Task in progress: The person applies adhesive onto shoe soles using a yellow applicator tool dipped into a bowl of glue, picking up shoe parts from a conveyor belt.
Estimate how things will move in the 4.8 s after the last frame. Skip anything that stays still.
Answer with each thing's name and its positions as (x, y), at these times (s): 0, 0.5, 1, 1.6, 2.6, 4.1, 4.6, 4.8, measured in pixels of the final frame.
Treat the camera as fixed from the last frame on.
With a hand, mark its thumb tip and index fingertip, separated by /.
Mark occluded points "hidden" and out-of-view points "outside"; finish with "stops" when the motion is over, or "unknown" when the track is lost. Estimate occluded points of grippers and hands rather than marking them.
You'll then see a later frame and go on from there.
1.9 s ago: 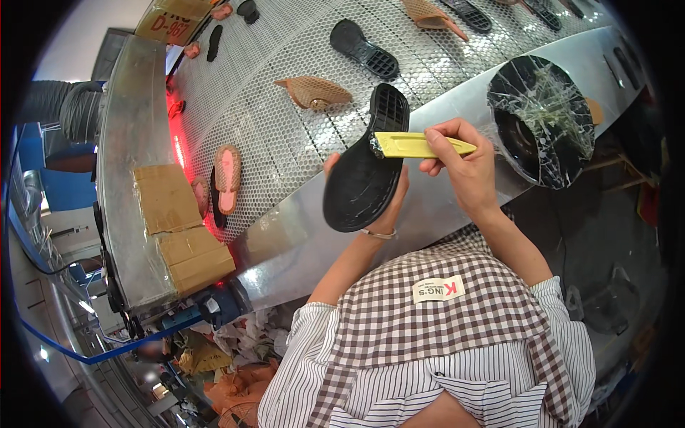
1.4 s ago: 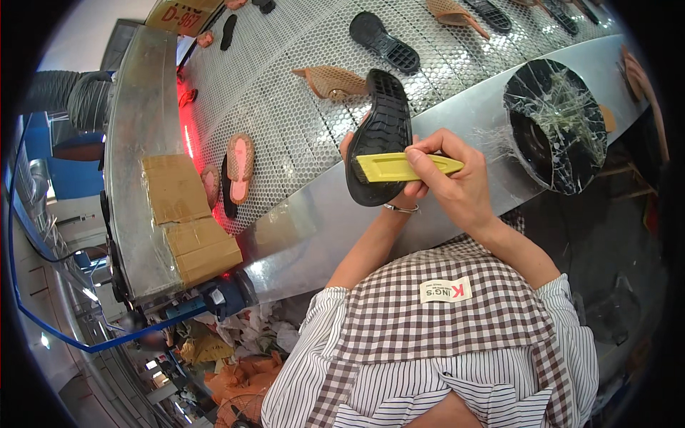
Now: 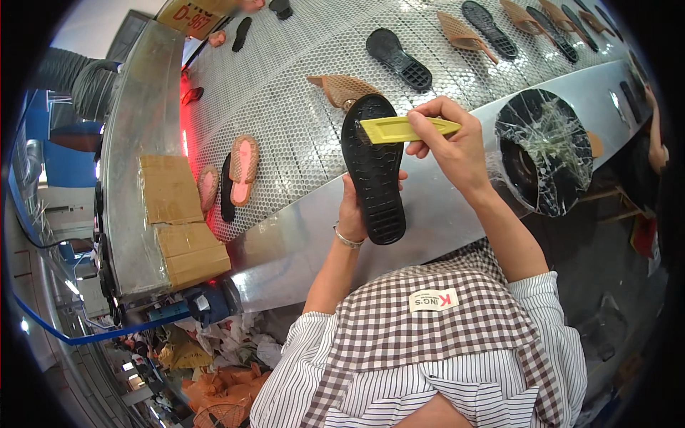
yellow glue applicator: (407, 129) (420, 131) (382, 166) (469, 169) (535, 178) (486, 137) (447, 153) (429, 171)
black shoe sole: (375, 169) (379, 173) (367, 178) (317, 102) stops
black shoe sole: (227, 188) (227, 188) (227, 188) (227, 188) (243, 186) (424, 177) (416, 179) (404, 164)
pink and tan woven sandal upper: (244, 169) (244, 169) (244, 169) (248, 163) (278, 128) stops
left hand: (338, 175)/(388, 160) (344, 175)/(394, 167) (332, 170)/(378, 161) (219, 184)/(224, 187) (238, 194)/(221, 196) (379, 178)/(411, 170) (387, 169)/(421, 166) (379, 155)/(416, 155)
right hand: (414, 115)/(411, 117) (423, 130)/(426, 127) (393, 172)/(391, 166) (477, 168)/(478, 163) (540, 173)/(541, 172) (501, 126)/(494, 127) (458, 137)/(453, 145) (435, 156)/(433, 164)

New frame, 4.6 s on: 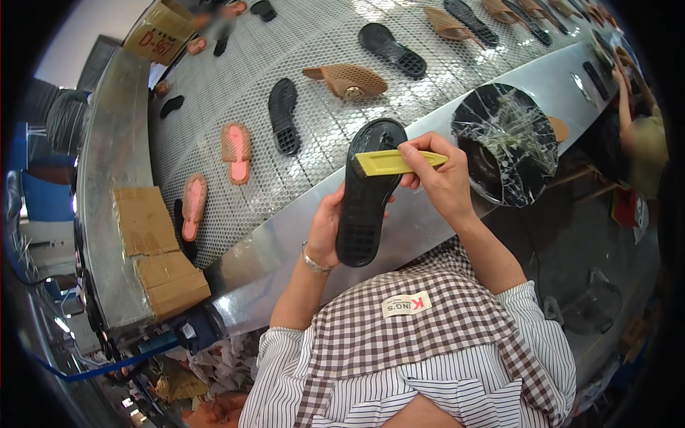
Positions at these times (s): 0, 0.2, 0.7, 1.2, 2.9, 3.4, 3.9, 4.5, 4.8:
yellow glue applicator: (398, 163) (382, 182) (372, 221) hidden (431, 171) (409, 161) (379, 175) (340, 202) (342, 205)
black shoe sole: (368, 193) (356, 178) (349, 180) (355, 165) (315, 192) (323, 200) (339, 188) (345, 171) (351, 182)
left hand: (342, 185)/(377, 178) (334, 171)/(371, 167) (329, 165)/(362, 158) (329, 179)/(354, 183) (334, 213)/(281, 174) (356, 222)/(302, 180) (371, 192)/(322, 171) (366, 201)/(343, 178) (390, 206)/(372, 177)
right hand: (408, 145)/(404, 153) (386, 167)/(386, 174) (370, 210)/(377, 213) (345, 252)/(356, 238) (448, 157)/(442, 157) (419, 149)/(413, 151) (387, 162)/(382, 166) (342, 191)/(345, 192) (338, 195)/(341, 192)

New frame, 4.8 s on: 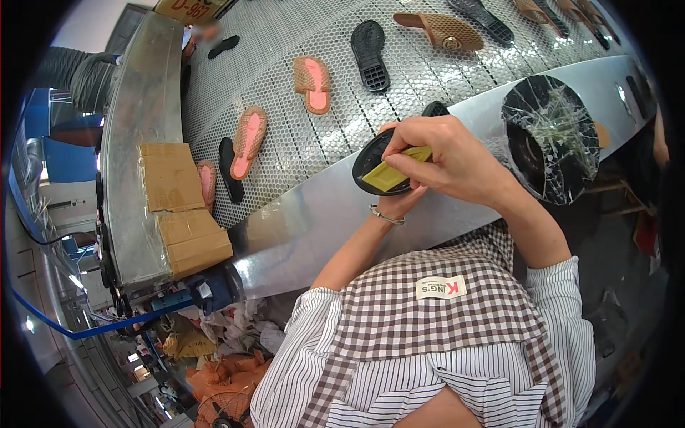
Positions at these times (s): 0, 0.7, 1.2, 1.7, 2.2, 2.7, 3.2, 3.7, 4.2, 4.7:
yellow glue applicator: (396, 169) (413, 120) (396, 114) (417, 114) (431, 99) (386, 149) (438, 166) (537, 157) (543, 163) (527, 154)
black shoe sole: (394, 152) (373, 153) (390, 162) (375, 154) (391, 158) (371, 158) (328, 109) stops
black shoe sole: (229, 171) (229, 171) (229, 171) (229, 171) (229, 171) (229, 171) (229, 171) (229, 171) (265, 163) (407, 153)
pink and tan woven sandal upper: (248, 142) (248, 142) (248, 142) (248, 142) (248, 142) (248, 142) (256, 127) (287, 114) stops
left hand: (433, 181)/(418, 149) (364, 185)/(377, 138) (386, 197)/(402, 143) (340, 167)/(391, 149) (353, 160)/(400, 157) (334, 159)/(379, 152) (249, 142)/(252, 135) (255, 168)/(227, 163) (232, 173)/(248, 160) (342, 158)/(381, 157)
right hand: (393, 158)/(396, 156) (420, 106)/(417, 109) (401, 95)/(399, 100) (425, 99)/(421, 101) (431, 96)/(431, 93) (395, 155)/(393, 147) (448, 169)/(446, 162) (544, 154)/(545, 150) (545, 155)/(545, 156) (539, 146)/(535, 151)

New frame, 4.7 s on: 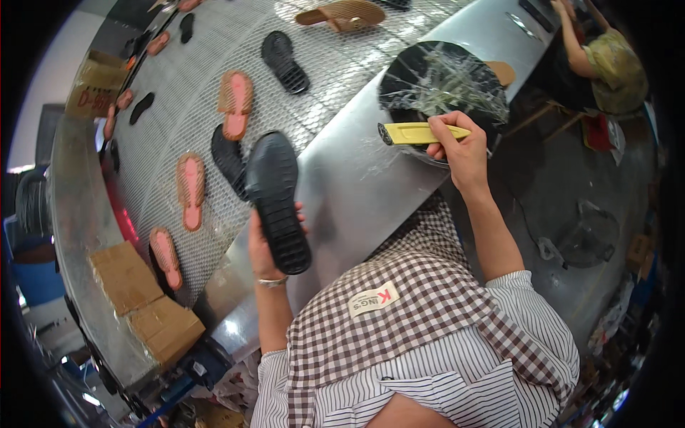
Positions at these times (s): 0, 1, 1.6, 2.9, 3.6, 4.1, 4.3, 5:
yellow glue applicator: (423, 133) (330, 165) (321, 219) (434, 129) (443, 134) (341, 153) (336, 152) (301, 190)
black shoe sole: (277, 200) (302, 204) (287, 182) (255, 198) (244, 205) (265, 220) (268, 221) (275, 199)
left hand: (251, 211)/(285, 196) (265, 201)/(314, 185) (243, 182)/(294, 160) (247, 207)/(237, 185) (255, 220)/(233, 200) (303, 233)/(241, 209) (308, 233)/(245, 207) (296, 198)/(260, 186)
right hand: (432, 120)/(431, 126) (331, 148)/(333, 154) (318, 209)/(324, 211) (435, 121)/(439, 117) (445, 121)/(445, 125) (351, 136)/(350, 138) (343, 135)/(342, 138) (307, 171)/(310, 179)

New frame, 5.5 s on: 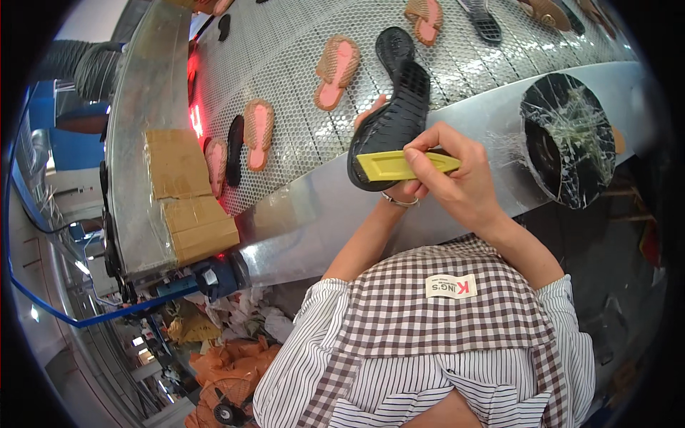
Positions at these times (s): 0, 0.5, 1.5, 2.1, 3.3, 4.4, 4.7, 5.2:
yellow glue applicator: (406, 165) (401, 158) (411, 95) (389, 171) (461, 151) (457, 154) (472, 153) (494, 147)
black shoe sole: (393, 127) (397, 144) (385, 148) (374, 151) (304, 96) stops
black shoe sole: (234, 151) (234, 151) (234, 151) (234, 151) (234, 151) (236, 163) (239, 167) (249, 212)
pink and tan woven sandal upper: (258, 134) (258, 134) (258, 134) (258, 134) (280, 121) (315, 75) stops
left hand: (416, 180)/(365, 111) (442, 177)/(425, 138) (352, 162)/(398, 136) (335, 155)/(382, 142) (246, 151)/(243, 148) (278, 145)/(264, 146) (282, 149)/(250, 148) (308, 190)/(283, 174)
right hand: (414, 152)/(415, 158) (401, 148)/(410, 145) (420, 79)/(419, 86) (405, 166)/(407, 159) (473, 144)/(472, 143) (469, 144)/(468, 142) (481, 146)/(484, 142) (512, 138)/(508, 132)

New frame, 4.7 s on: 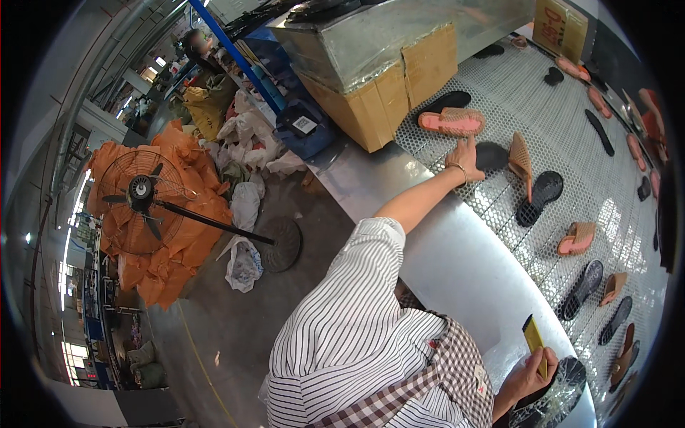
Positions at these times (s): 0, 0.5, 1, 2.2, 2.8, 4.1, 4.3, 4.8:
yellow glue applicator: (535, 346) (538, 356) (539, 361) (544, 401) (539, 409) (571, 348) (567, 342) (546, 334)
black shoe sole: (485, 157) (481, 205) (485, 235) (525, 261) (565, 335) (552, 336) (549, 336) (557, 313)
left hand: (478, 174)/(468, 140) (481, 233)/(478, 197) (473, 238)/(483, 231) (492, 235)/(510, 251) (550, 288)/(556, 311) (539, 298)/(539, 321) (537, 300)/(538, 321) (553, 282)/(556, 304)
right hand: (542, 350)/(544, 351) (550, 366)/(550, 362) (553, 372)/(553, 362) (548, 410)/(551, 406) (544, 410)/(541, 409) (578, 353)/(576, 348) (576, 345)/(571, 341) (556, 334)/(549, 332)

